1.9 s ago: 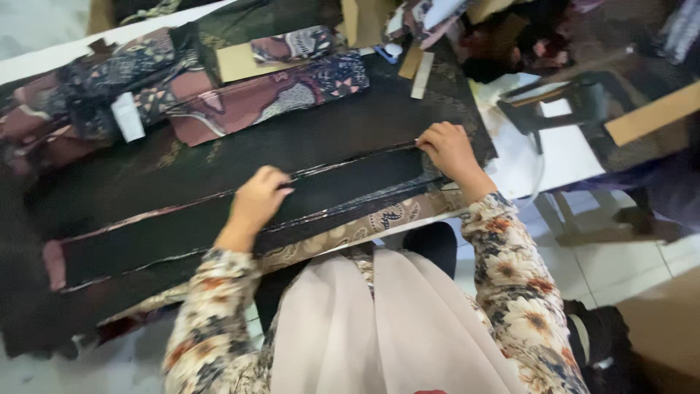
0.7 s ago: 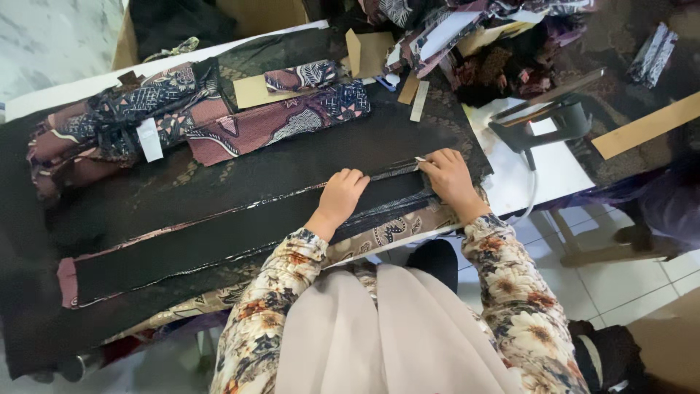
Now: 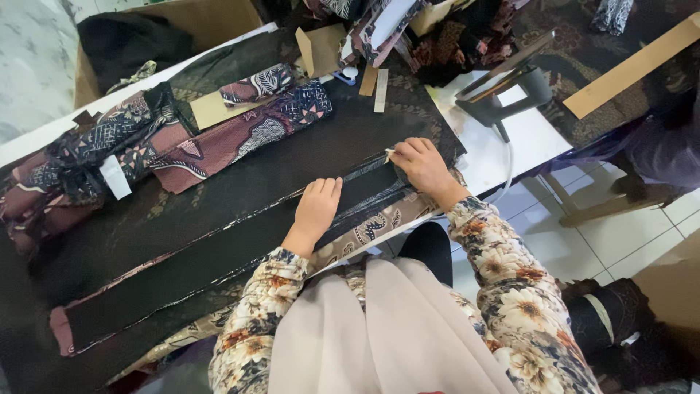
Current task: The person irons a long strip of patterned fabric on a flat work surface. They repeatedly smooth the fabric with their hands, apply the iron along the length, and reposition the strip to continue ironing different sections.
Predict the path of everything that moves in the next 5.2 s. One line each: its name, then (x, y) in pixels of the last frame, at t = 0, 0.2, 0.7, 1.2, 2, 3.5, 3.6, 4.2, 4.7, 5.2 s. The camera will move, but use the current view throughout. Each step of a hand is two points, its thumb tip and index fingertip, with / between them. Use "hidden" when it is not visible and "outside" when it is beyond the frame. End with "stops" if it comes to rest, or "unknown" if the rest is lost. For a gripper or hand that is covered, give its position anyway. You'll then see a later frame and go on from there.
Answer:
electric clothes iron: (505, 90) (505, 90) (505, 90) (454, 137) (367, 168) (203, 266) (200, 271) (117, 325) (75, 351) (41, 364)
long batik strip with black backing: (235, 250) (241, 241) (247, 237) (239, 240) (219, 252) (231, 273) (226, 280) (185, 310) (160, 328) (164, 319)
left hand: (335, 199)/(339, 180) (351, 190)/(355, 167) (364, 181)/(387, 154) (366, 186)/(383, 159) (278, 221)/(285, 207) (162, 298)/(163, 284) (156, 306)/(156, 291) (91, 349)/(91, 334) (9, 393)/(5, 382) outside
right hand: (403, 165)/(393, 157) (417, 163)/(400, 148) (510, 117)/(562, 119) (418, 142)/(441, 129) (342, 175)/(358, 160) (218, 259)/(225, 234) (217, 264)/(224, 239) (134, 316)/(139, 288) (87, 343)/(94, 313) (46, 363)/(53, 331)

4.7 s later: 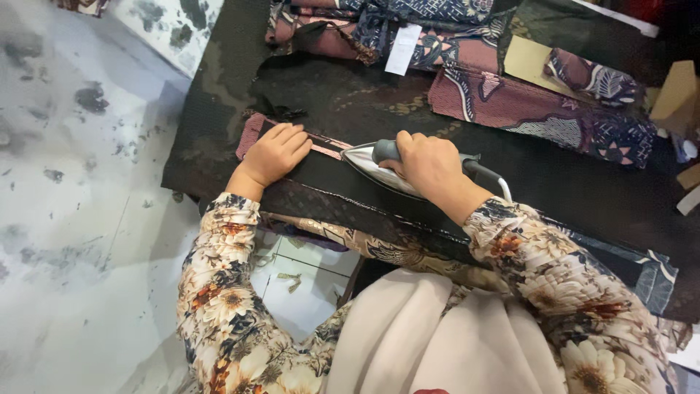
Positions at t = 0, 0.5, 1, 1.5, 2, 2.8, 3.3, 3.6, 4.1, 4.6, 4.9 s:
electric clothes iron: (407, 171) (361, 156) (332, 145) (318, 140) (300, 144) (620, 259) outside outside stops
long batik strip with black backing: (432, 204) (432, 198) (426, 192) (419, 194) (416, 199) (416, 199) (447, 198) (439, 196) (453, 218) (500, 235) (506, 148)
left hand: (300, 152)/(307, 142) (272, 142)/(278, 134) (243, 138)/(249, 129) (242, 135)/(246, 130) (241, 124)/(232, 99) (256, 107)/(234, 77) (419, 167)/(421, 159) (404, 173)/(403, 166) (308, 184)/(310, 182) (340, 173)/(342, 173) (362, 101)/(370, 90)
right hand: (380, 166)/(407, 150) (342, 154)/(366, 136) (317, 144)/(340, 125) (305, 144)/(328, 125) (282, 137)/(303, 119) (558, 241)/(567, 224) outside outside (693, 261)/(692, 252) outside outside

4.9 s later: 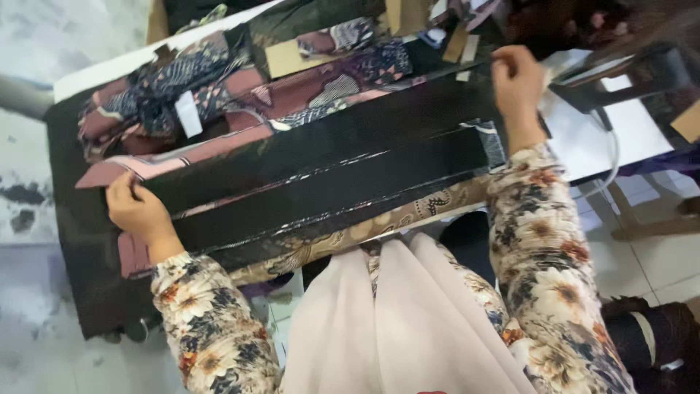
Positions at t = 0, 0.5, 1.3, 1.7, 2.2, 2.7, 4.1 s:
electric clothes iron: (618, 74) (618, 74) (618, 74) (618, 74) outside (630, 121) (445, 169)
long batik strip with black backing: (301, 137) (326, 154) stops
long batik strip with black backing: (317, 199) (326, 191) (360, 186) (367, 189) (353, 194) (348, 199) (330, 213)
left hand: (137, 188)/(134, 176) (250, 158)/(233, 149) (458, 162)/(468, 150) (478, 164)/(503, 138) (482, 166)/(506, 137) (460, 183)/(481, 157) (309, 209)/(318, 195)
right hand: (501, 63)/(498, 57) (495, 135)/(499, 126) (529, 148)/(522, 137) (544, 150)/(533, 135) outside (515, 126)/(538, 124) (447, 174)/(461, 148)

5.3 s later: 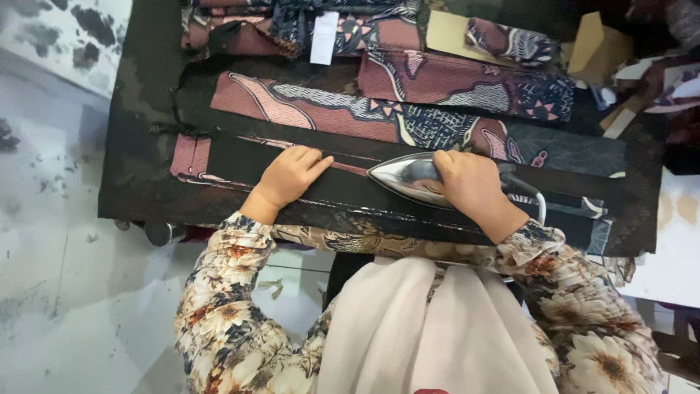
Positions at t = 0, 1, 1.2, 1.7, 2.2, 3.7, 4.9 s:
electric clothes iron: (437, 181) (275, 167) (260, 165) (253, 165) (253, 167) (183, 156) (528, 200)
long batik strip with black backing: (383, 188) (313, 193) (303, 191) (299, 194) (302, 194) (310, 193) (333, 202)
left hand: (315, 172)/(329, 159) (183, 165)/(191, 153) (163, 156)/(165, 148) (146, 153)/(147, 146) (91, 138)/(77, 122) (105, 160)/(105, 155) (97, 134)/(84, 117)
right hand: (417, 185)/(441, 169) (252, 169)/(275, 150) (234, 167)/(257, 146) (231, 165)/(254, 144) (234, 165)/(258, 145) (156, 156)/(178, 134) (538, 208)/(559, 189)

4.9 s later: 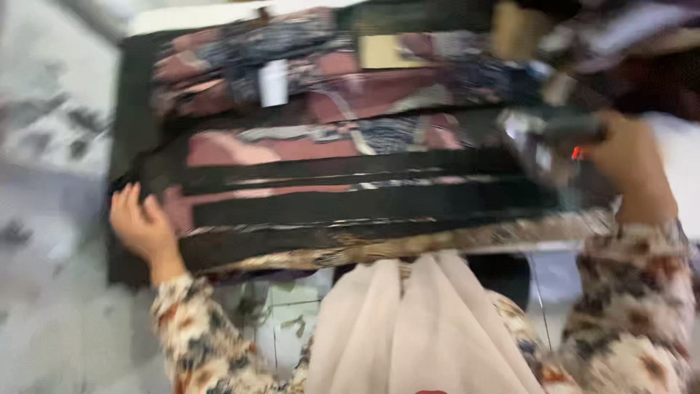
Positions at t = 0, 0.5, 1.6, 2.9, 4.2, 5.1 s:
electric clothes iron: (558, 144) outside stops
long batik strip with black backing: (366, 205) (365, 196) (376, 96) (369, 131) (391, 122) (391, 122)
long batik strip with black backing: hidden hidden (385, 191) (385, 191) (436, 166) (503, 155)
left hand: (152, 197)/(140, 185) (256, 192)/(251, 191) (200, 143)/(195, 137) (201, 141)/(168, 124) (477, 142)/(475, 127) (485, 141)/(493, 135)
right hand: (571, 149)/(586, 124) outside (621, 83)/(622, 81) (572, 97)/(574, 93) (539, 136)/(547, 129) (554, 134)/(555, 130)

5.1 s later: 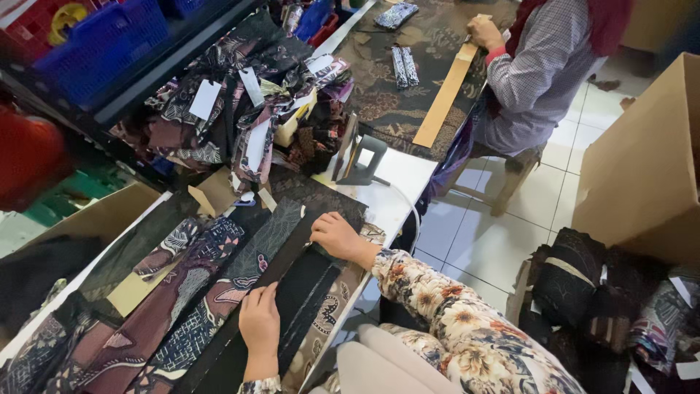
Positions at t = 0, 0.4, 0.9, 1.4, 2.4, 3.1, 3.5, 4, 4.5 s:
electric clothes iron: (359, 155) (359, 155) (359, 155) (359, 155) (359, 155) (355, 137) (354, 198) (307, 248) (294, 264)
long batik strip with black backing: (262, 334) (258, 336) (223, 385) outside outside outside outside outside outside
left hand: (272, 295)/(273, 286) (220, 343)/(216, 337) outside (267, 299)/(257, 285) (300, 281)/(296, 258) (317, 261)/(326, 227) (320, 265)/(324, 231) (252, 324)/(255, 309) (246, 346)/(243, 328)
right hand: (318, 241)/(314, 240) (319, 242)/(313, 239) (324, 237)/(320, 236) (326, 234)/(317, 235) (341, 229)/(318, 224) (374, 123)/(382, 109) (336, 202)/(349, 191) (294, 260)/(301, 242) (302, 272)/(305, 244)

